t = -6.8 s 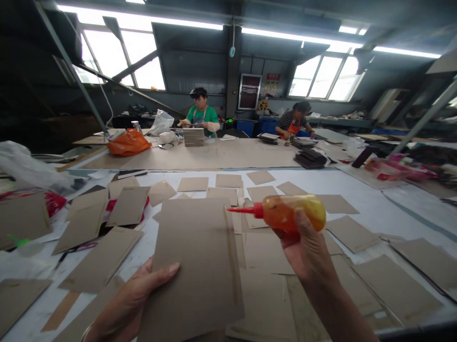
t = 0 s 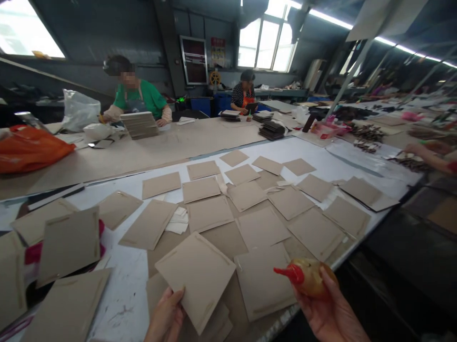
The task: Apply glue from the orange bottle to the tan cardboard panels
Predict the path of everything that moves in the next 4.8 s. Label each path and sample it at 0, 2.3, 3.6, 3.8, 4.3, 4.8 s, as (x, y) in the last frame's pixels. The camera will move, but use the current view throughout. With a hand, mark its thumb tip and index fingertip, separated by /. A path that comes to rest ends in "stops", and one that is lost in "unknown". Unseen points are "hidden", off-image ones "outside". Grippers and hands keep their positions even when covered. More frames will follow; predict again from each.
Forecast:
orange glue bottle with red nozzle: (310, 277) (262, 249) (215, 215) (216, 212) stops
tan cardboard panel: (196, 274) (173, 284) (186, 258) (191, 250) (193, 247) (194, 241)
left hand: (186, 288)/(184, 277) (163, 242)/(165, 241) (181, 233)/(186, 235) (189, 228)/(192, 226) (183, 264)/(185, 249) (191, 259)/(192, 251)
right hand: (316, 275)/(308, 265) (268, 242)/(264, 239) (218, 209)/(218, 210) (220, 207)/(219, 207) stops

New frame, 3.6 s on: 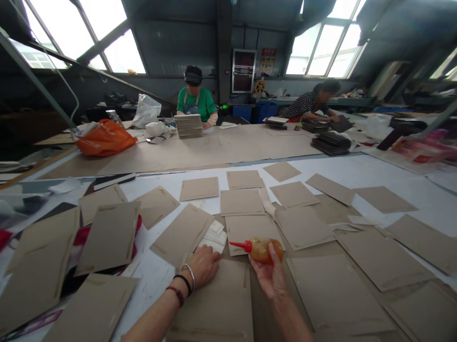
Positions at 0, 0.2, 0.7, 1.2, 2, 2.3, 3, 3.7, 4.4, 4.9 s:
orange glue bottle with red nozzle: (264, 251) (266, 247) (269, 246) (267, 244) (268, 243) (268, 242) (295, 265) (289, 277) (284, 282) (288, 286)
tan cardboard panel: (216, 299) (224, 289) (228, 285) (229, 276) (236, 278) stops
tan cardboard panel: (251, 232) (251, 232) (251, 232) (251, 232) (251, 232) (251, 232) (247, 234) (241, 236) stops
left hand: (215, 261)/(220, 263) (225, 255)/(228, 252) (214, 314)/(218, 288) (224, 307)/(227, 296) (227, 239)/(228, 238) (234, 233)/(233, 240) unknown
right hand: (270, 245)/(266, 242) (273, 242)/(268, 238) (275, 240)/(269, 237) (273, 238)/(268, 236) (273, 236)/(268, 235) (274, 236)/(269, 236) (305, 260)/(295, 255) (296, 270)/(290, 265) (291, 277)/(287, 272) (297, 282)/(289, 274)

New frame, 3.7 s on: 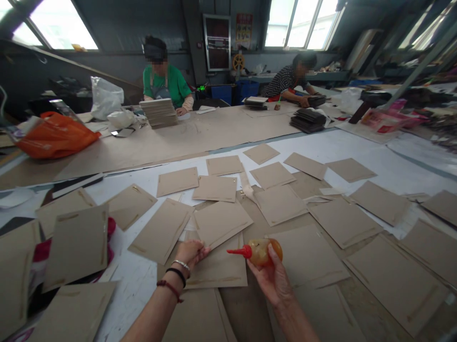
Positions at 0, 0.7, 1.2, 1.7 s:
orange glue bottle with red nozzle: (264, 253) (259, 258) (263, 261) (271, 312)
left hand: (203, 243)/(199, 242) (204, 243)/(201, 242) (206, 239)/(206, 246) outside
right hand: (270, 246)/(265, 241) (264, 253)/(262, 248) (270, 256)/(265, 250) (277, 302)/(270, 291)

